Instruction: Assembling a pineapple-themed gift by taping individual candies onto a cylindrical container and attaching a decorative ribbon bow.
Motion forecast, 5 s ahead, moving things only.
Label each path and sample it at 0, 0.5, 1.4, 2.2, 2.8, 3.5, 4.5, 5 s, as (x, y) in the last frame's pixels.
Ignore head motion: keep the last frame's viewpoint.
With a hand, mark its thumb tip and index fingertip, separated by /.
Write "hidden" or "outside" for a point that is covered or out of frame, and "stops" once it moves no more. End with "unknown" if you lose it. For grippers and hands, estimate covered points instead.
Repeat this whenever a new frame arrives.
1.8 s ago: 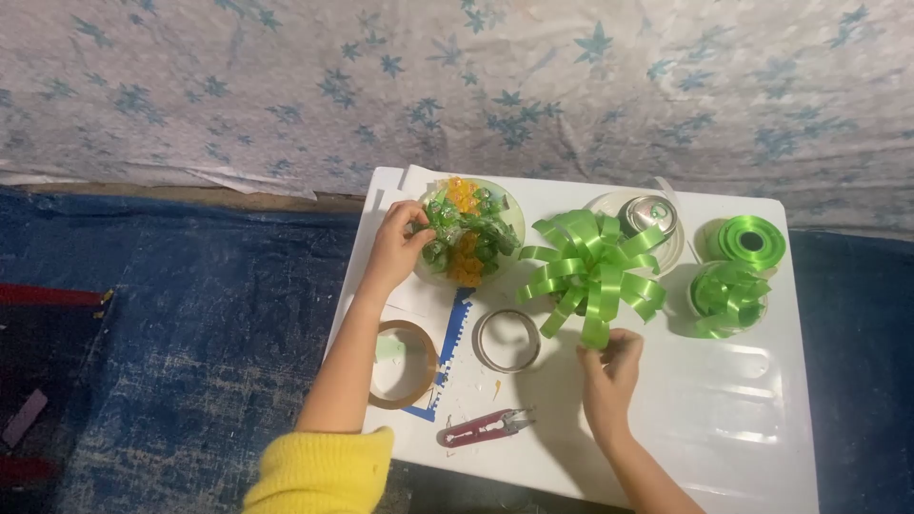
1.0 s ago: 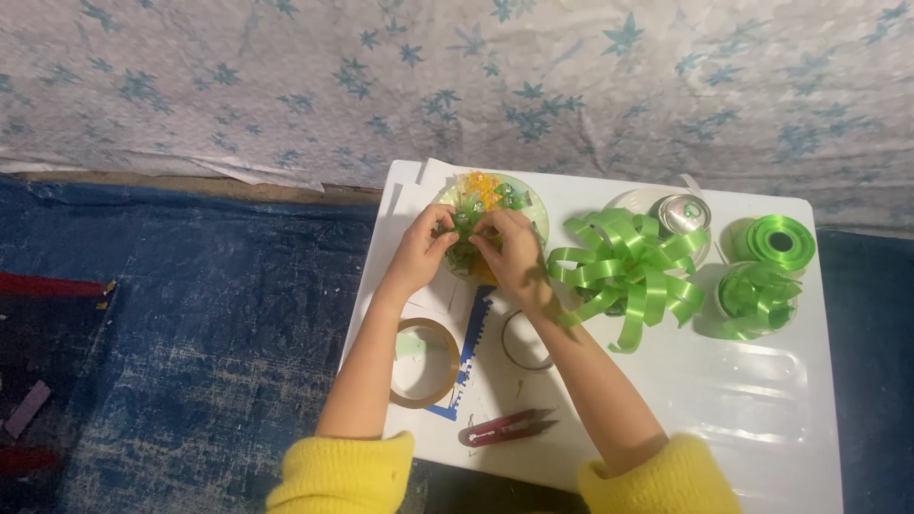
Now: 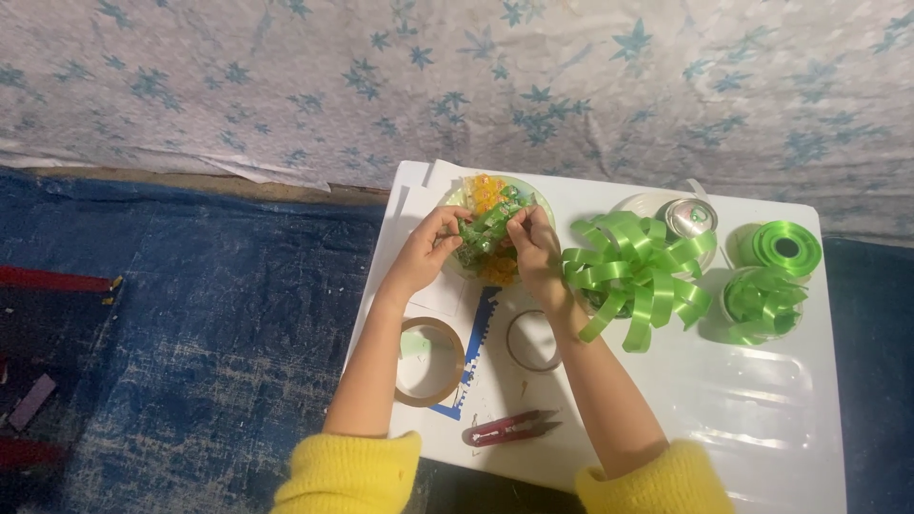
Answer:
green wrapped candy: hidden (504, 218) hidden hidden hidden (531, 327) (531, 329) (521, 343)
left hand: (461, 234)/(455, 235) (461, 228)/(464, 211) (482, 219)/(489, 210) (484, 214)/(480, 214) (499, 248)/(493, 241) (495, 223)/(491, 216) (514, 344)/(509, 334) (515, 348)/(514, 350)
right hand: (511, 219)/(510, 223) (516, 217)/(515, 219) (502, 258)/(503, 261) (504, 275)/(507, 275) (500, 281)/(504, 282) (531, 331)/(540, 310) (539, 330)/(537, 309) (546, 345)/(524, 309)

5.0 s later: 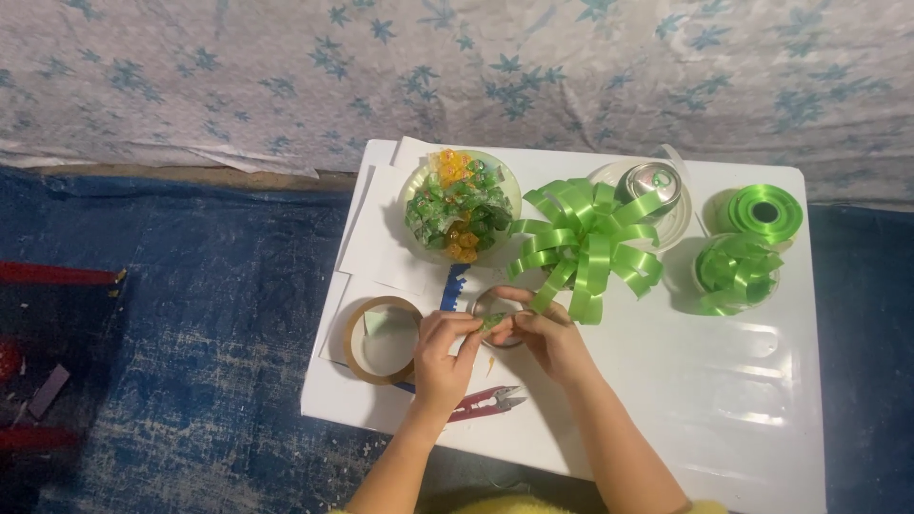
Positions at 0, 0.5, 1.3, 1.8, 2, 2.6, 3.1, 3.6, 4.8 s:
green wrapped candy: (493, 321) (499, 327) (489, 342) (494, 344) (492, 335) (489, 320) (487, 327) (481, 334) (476, 339)
left hand: (484, 326)/(482, 328) (492, 350)/(493, 338) (482, 340)/(482, 340) (491, 345)/(490, 350) (486, 332)/(487, 337) (454, 314)/(472, 299) (481, 335)/(477, 344) (462, 326)/(473, 315) (470, 344)/(469, 335)
right hand: (520, 322)/(499, 287) (513, 322)/(516, 313) (494, 337)/(496, 336) (492, 342)/(501, 348) (495, 331)/(498, 336) (498, 329)/(500, 334) (490, 331)/(498, 340) (492, 339)/(497, 347) (520, 327)/(485, 341)

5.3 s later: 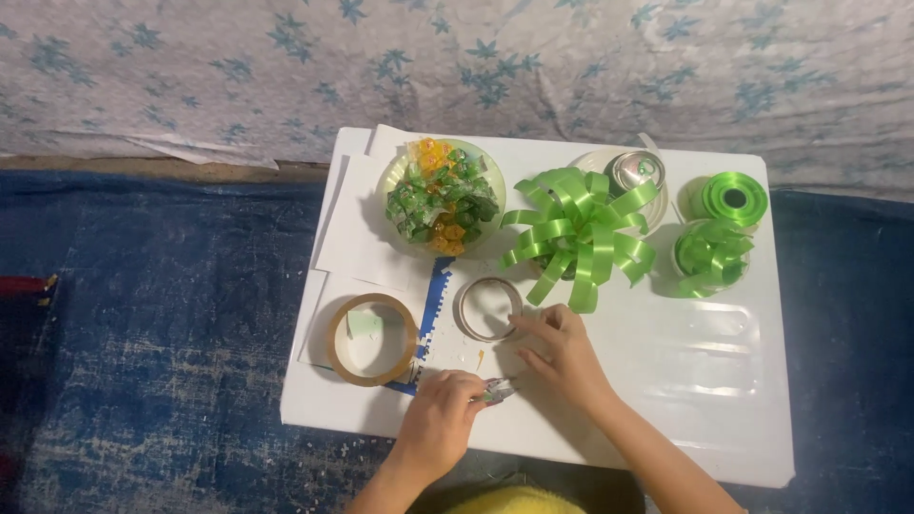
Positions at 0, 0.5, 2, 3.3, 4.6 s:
candy pineapple with green ribbon bow: (580, 234) (580, 234) (580, 234) (580, 239) (556, 228)
green wrapped candy: hidden hidden (443, 336) hidden (518, 268)
thin tape roll: (490, 308) (515, 294) stops
red thread snips: (481, 393) (483, 394) (472, 375) (477, 401) (476, 399)
left hand: (483, 407)/(480, 392) (487, 384)/(479, 371) (446, 345)/(436, 334) (468, 358)/(460, 346) (511, 272)/(509, 256)
right hand: (523, 355)/(514, 320) (550, 362)/(547, 318) (536, 391)/(547, 345) (561, 290)/(600, 250) (544, 293)/(560, 241)

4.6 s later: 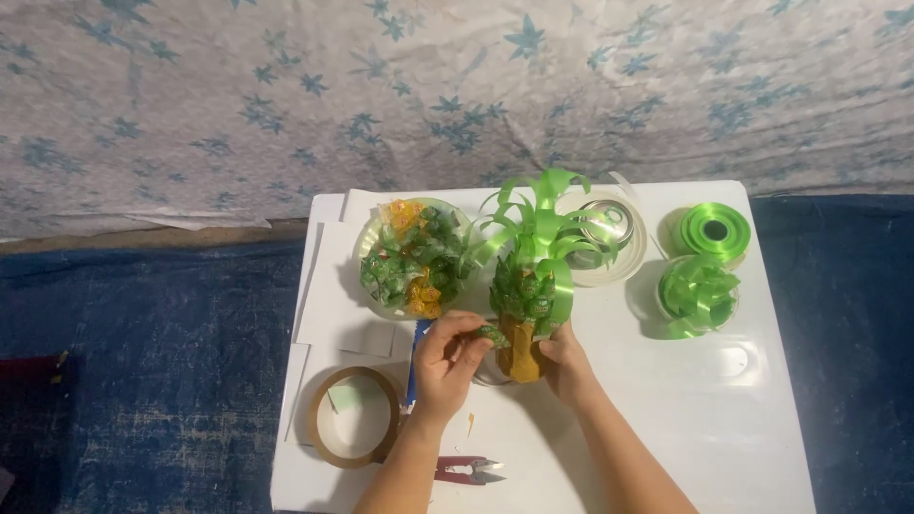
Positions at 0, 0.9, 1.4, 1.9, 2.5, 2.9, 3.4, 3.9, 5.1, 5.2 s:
candy pineapple with green ribbon bow: (528, 290) (516, 298) (515, 299) (518, 295) (519, 294) (522, 294) (522, 294) (517, 294) (511, 301) (509, 302)
green wrapped candy: (493, 336) (519, 332) (520, 335) (522, 339) (529, 335) (532, 334) (533, 335) (532, 337) (525, 347) (527, 347)
left hand: (486, 340)/(482, 324) (514, 342)/(519, 330) (518, 346)/(521, 333) (515, 350)/(517, 335) (519, 347)/(527, 331) (521, 345)/(527, 330) (520, 348)/(532, 333) (515, 351)/(529, 335) (521, 355)/(519, 346) (522, 368)/(523, 348)
right hand: (527, 351)/(543, 290) (526, 353)/(536, 294) (526, 351)/(535, 292) (531, 356)/(535, 290) (533, 366)/(536, 295) (521, 358)/(542, 287) (522, 351)/(541, 288) (518, 357)/(530, 285) (541, 372)/(532, 298) (537, 364)/(525, 305)

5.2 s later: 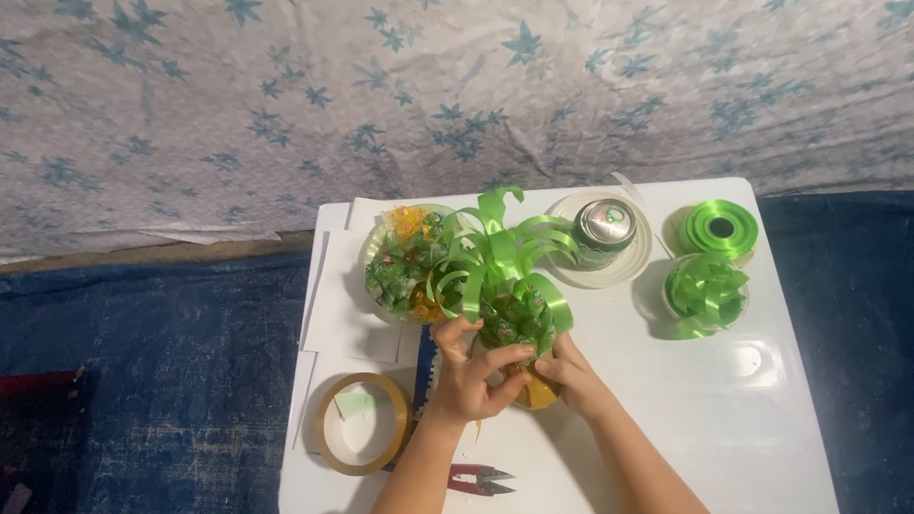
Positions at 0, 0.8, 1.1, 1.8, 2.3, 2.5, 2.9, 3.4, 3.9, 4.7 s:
candy pineapple with green ribbon bow: (516, 308) (521, 304) (519, 302) (530, 324) (529, 320) (529, 321) (506, 307) (509, 305) (505, 303) (500, 306)
left hand: (528, 374)/(527, 353) (521, 351)/(526, 336) (519, 355)/(533, 332) (476, 363)/(469, 280) (524, 372)/(483, 288) (526, 383)/(492, 292) (529, 360)/(472, 283) (519, 355)/(477, 278) (524, 350)/(479, 279) (499, 345)/(470, 284)
right hand: (544, 370)/(532, 311) (541, 359)/(545, 291) (537, 357)/(543, 293) (568, 371)/(510, 338) (570, 362)/(516, 333) (573, 357)/(514, 336) (557, 341)/(523, 303) (524, 351)/(527, 300) (518, 360)/(533, 290) (536, 355)/(533, 279)

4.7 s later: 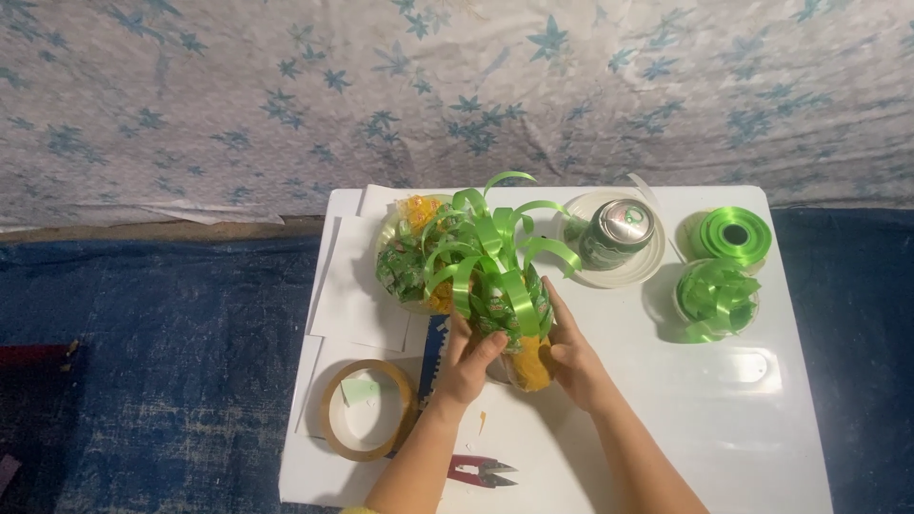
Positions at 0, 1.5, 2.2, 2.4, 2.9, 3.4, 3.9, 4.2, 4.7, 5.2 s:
candy pineapple with green ribbon bow: (508, 297) (517, 303) (531, 297) (533, 297) (525, 304) (523, 304) (524, 303) (520, 302) (515, 307) (539, 302)
left hand: (506, 336)/(478, 274) (533, 357)/(473, 276) (519, 329)/(526, 322) (524, 331)/(524, 332) (528, 338)/(517, 343) (521, 336)/(514, 339) (518, 338)/(509, 342) (528, 347)/(523, 323) (519, 340)/(516, 336) (528, 356)/(491, 293)
right hand: (545, 348)/(541, 271) (535, 364)/(544, 273) (545, 353)/(554, 276) (535, 360)/(557, 270) (535, 356)/(548, 274) (535, 357)/(542, 276) (545, 355)/(550, 273) (536, 363)/(544, 282) (536, 364)/(533, 286) (562, 354)/(554, 304)

